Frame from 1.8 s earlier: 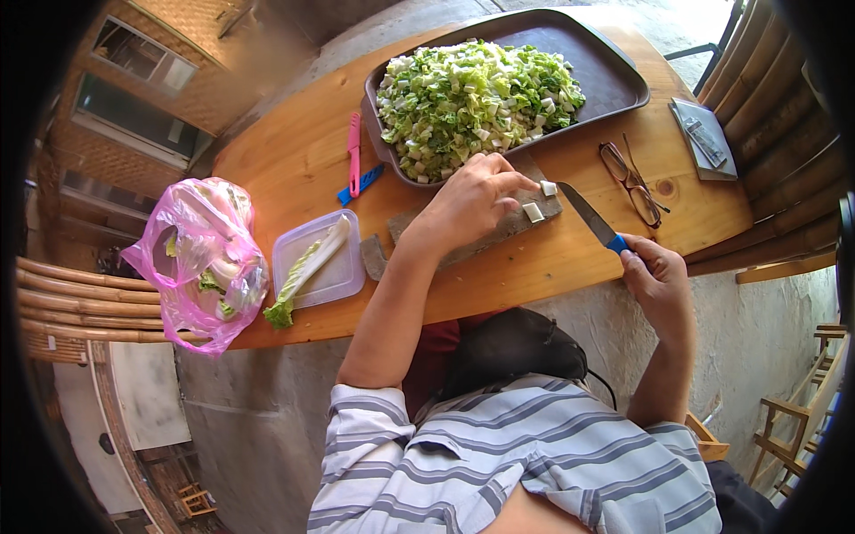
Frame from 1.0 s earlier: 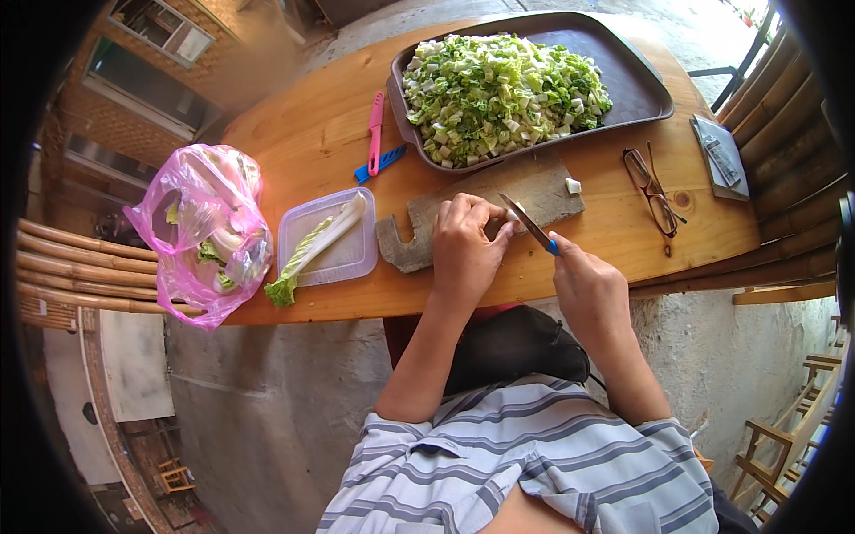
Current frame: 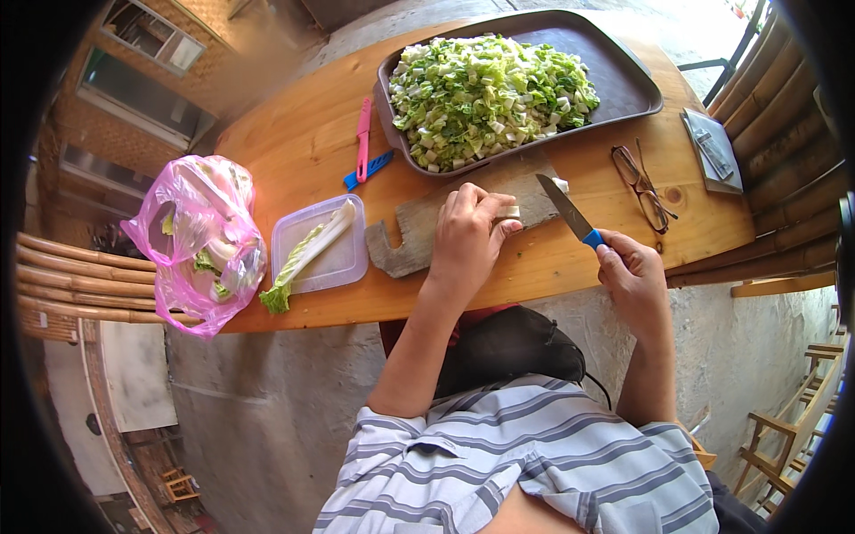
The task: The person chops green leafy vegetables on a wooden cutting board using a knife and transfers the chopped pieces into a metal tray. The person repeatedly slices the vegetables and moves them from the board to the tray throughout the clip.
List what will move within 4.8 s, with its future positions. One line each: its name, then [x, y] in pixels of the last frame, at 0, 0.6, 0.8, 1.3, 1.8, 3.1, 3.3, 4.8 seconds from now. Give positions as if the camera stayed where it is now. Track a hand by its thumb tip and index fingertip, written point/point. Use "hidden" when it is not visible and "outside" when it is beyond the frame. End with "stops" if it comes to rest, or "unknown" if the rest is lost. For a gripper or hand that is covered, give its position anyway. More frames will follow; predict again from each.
blue-handled knife: [577, 222] [605, 220] [620, 226] [622, 228] [625, 227] [582, 216] [564, 206] [521, 210]
napa cabbage leaf: [307, 252] [307, 252] [307, 252] [307, 252] [307, 252] [385, 209] [392, 271] [402, 267]
white cabbage stem piece: [509, 212] [459, 42] [471, 51] hidden hidden hidden hidden hidden
left hand: [514, 219]/[505, 203] [468, 49]/[460, 38] [488, 58]/[484, 46] [553, 187]/[548, 171] [472, 38]/[455, 15] [397, 209]/[380, 206] [477, 212]/[464, 199] [488, 220]/[484, 203]
right hand: [597, 249]/[585, 239] [624, 249]/[612, 236] [638, 253]/[626, 241] [639, 255]/[627, 240] [642, 255]/[632, 242] [602, 247]/[591, 232] [584, 239]/[578, 205] [552, 233]/[528, 201]

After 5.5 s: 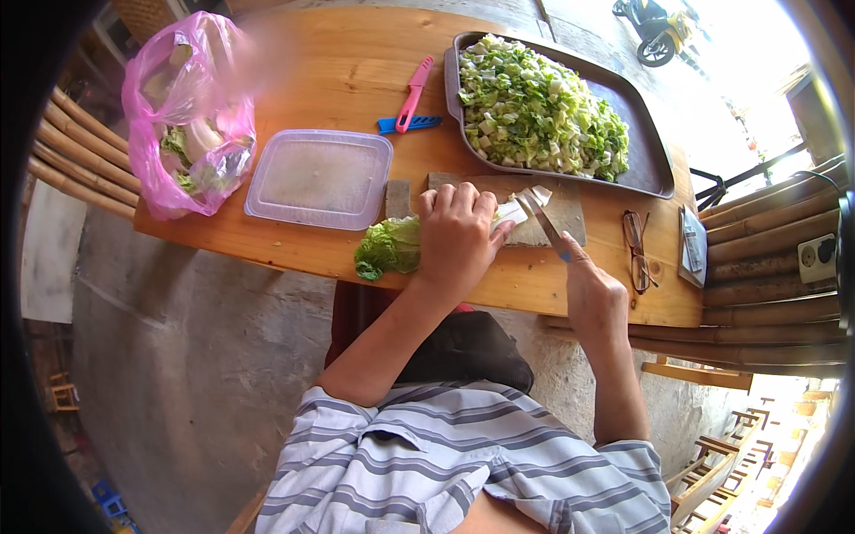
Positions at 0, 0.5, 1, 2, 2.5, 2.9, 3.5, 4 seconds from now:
blue-handled knife: [552, 234] [515, 216] [557, 235] [536, 235] [515, 236] [512, 230] [517, 236] [509, 228]
napa cabbage leaf: [409, 240] [406, 241] [426, 234] [404, 245] stops
left hand: [505, 224]/[490, 210] [507, 226]/[490, 214] [518, 203]/[503, 194] [493, 238]/[494, 217] [491, 241]/[490, 227] [491, 236]/[489, 223] [489, 243]/[483, 222] [488, 236]/[482, 216]
right hand: [569, 271]/[564, 236] [533, 255]/[526, 217] [572, 274]/[570, 238] [559, 271]/[552, 233] [535, 278]/[529, 238] [532, 267]/[526, 229] [536, 273]/[528, 232] [533, 265]/[525, 226]

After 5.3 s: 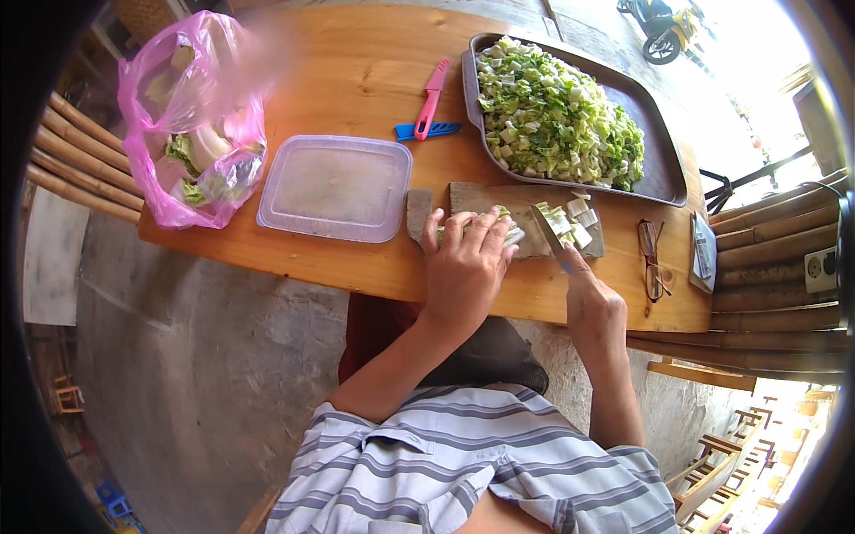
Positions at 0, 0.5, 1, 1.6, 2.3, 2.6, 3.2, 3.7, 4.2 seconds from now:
blue-handled knife: [553, 243] [505, 239] [539, 244] [519, 251] [531, 233] [515, 239] [510, 241] [538, 246] [532, 243]
napa cabbage leaf: [502, 224] [458, 235] [485, 234] [488, 234] [498, 229] [489, 227] [493, 231] stops
left hand: [509, 250]/[501, 228] [492, 260]/[484, 237] [496, 255]/[490, 233] [490, 252]/[482, 236] [486, 207]/[487, 197] [487, 225]/[480, 212] [485, 233]/[484, 218] [492, 221]/[489, 215] [492, 248]/[491, 220]
right hand: [572, 284]/[568, 244] [526, 285]/[519, 240] [560, 287]/[554, 244] [540, 293]/[536, 250] [553, 277]/[551, 234] [532, 280]/[528, 237] [535, 290]/[525, 244] [560, 288]/[554, 248] [549, 291]/[550, 244]

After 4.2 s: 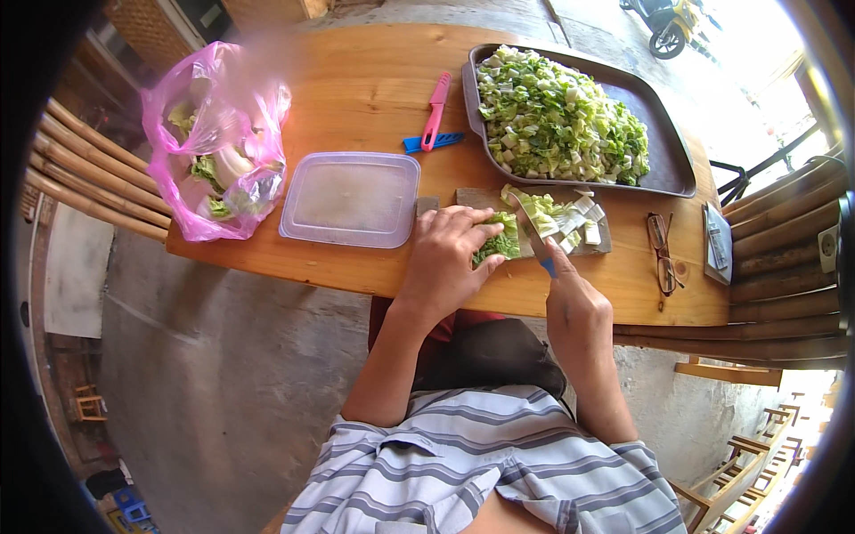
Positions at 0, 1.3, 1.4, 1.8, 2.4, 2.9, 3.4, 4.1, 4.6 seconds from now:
blue-handled knife: [537, 242] [500, 231] [504, 237] [526, 251] [503, 252] [486, 238] [519, 244] [495, 258] [505, 242]
napa cabbage leaf: [498, 238] [486, 229] [485, 227] [485, 231] [483, 230] [479, 240] stops
left hand: [499, 249]/[497, 222] [487, 241]/[480, 221] [487, 240]/[480, 220] [485, 243]/[476, 215] [486, 251]/[473, 244] [484, 256]/[473, 248] [471, 254]/[465, 240] [479, 255]/[473, 242] [479, 252]/[473, 240]
right hand: [557, 287]/[554, 240] [520, 285]/[515, 238] [526, 290]/[521, 243] [549, 297]/[545, 251] [522, 301]/[523, 249] [510, 294]/[502, 241] [541, 285]/[533, 242] [516, 305]/[510, 256] [528, 286]/[518, 240]

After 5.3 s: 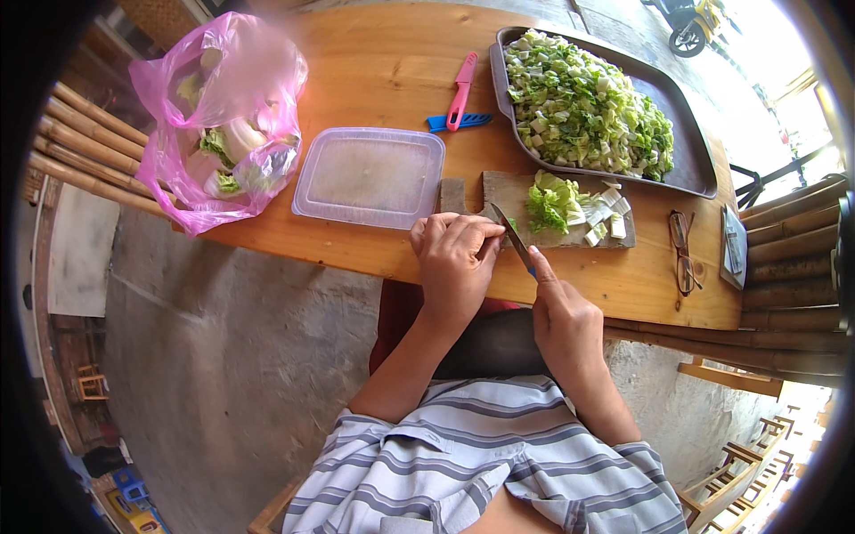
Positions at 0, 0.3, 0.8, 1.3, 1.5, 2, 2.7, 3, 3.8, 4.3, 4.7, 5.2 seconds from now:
blue-handled knife: [518, 246] [506, 230] [565, 237] [579, 245] [591, 247] [633, 255] [617, 258] [613, 254] [611, 258] [598, 212] [585, 177] [589, 175]
napa cabbage leaf: [506, 228] [506, 228] [524, 230] [525, 233] hidden hidden hidden hidden hidden hidden hidden hidden
green cabbage leaf strip: hidden hidden hidden [541, 206] [541, 206] [541, 206] [543, 188] [541, 192] [550, 200] [562, 197] [561, 194] [526, 195]
left hand: [497, 237]/[498, 231] [495, 236]/[496, 230] [517, 234]/[509, 210] [533, 238]/[525, 220] [529, 217]/[520, 208] [578, 80]/[574, 55] [537, 193]/[538, 182] [544, 197]/[546, 182] [545, 201]/[549, 183] [565, 189]/[562, 179] [551, 191]/[546, 180] [529, 203]/[520, 175]
right hand: [540, 295]/[535, 246] [528, 286]/[523, 234] [581, 277]/[578, 238] [594, 286]/[591, 248] [605, 292]/[605, 253] [638, 297]/[642, 260] [624, 298]/[628, 261] [621, 297]/[624, 260] [619, 299]/[621, 264] [592, 243]/[589, 235] [566, 206]/[566, 211] [584, 198]/[584, 209]

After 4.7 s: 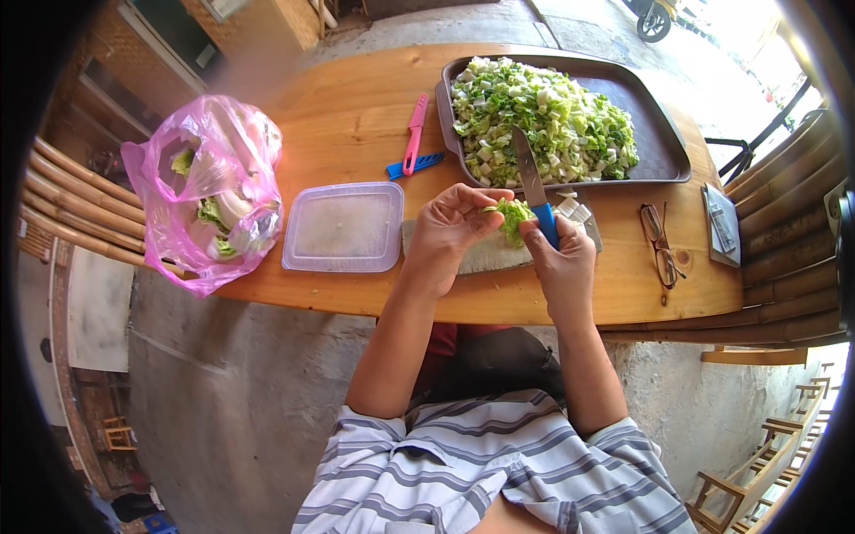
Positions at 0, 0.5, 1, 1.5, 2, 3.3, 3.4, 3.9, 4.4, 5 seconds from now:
blue-handled knife: [536, 194] [543, 190] [509, 250] [493, 246] [511, 261] [502, 263] [501, 262] [501, 259] [499, 261] [487, 270]
green cabbage leaf strip: [512, 216] [481, 223] [480, 240] [476, 232] [476, 242] [479, 246] [479, 245] stops
left hand: [497, 216]/[490, 207] [485, 230]/[473, 206] [479, 258]/[474, 244] [478, 256]/[475, 243] [472, 259]/[466, 245] [475, 256]/[470, 246] [474, 257]/[469, 249] [473, 251]/[462, 246] [463, 250]/[455, 246] [464, 254]/[458, 247]
right hand: [522, 226]/[524, 231] [541, 214]/[545, 224] [532, 275]/[532, 260] [518, 279]/[520, 265] [537, 286]/[535, 279] [525, 293]/[529, 284] [522, 292]/[526, 284] [522, 289]/[526, 282] [521, 292]/[525, 280] [506, 305]/[508, 294]

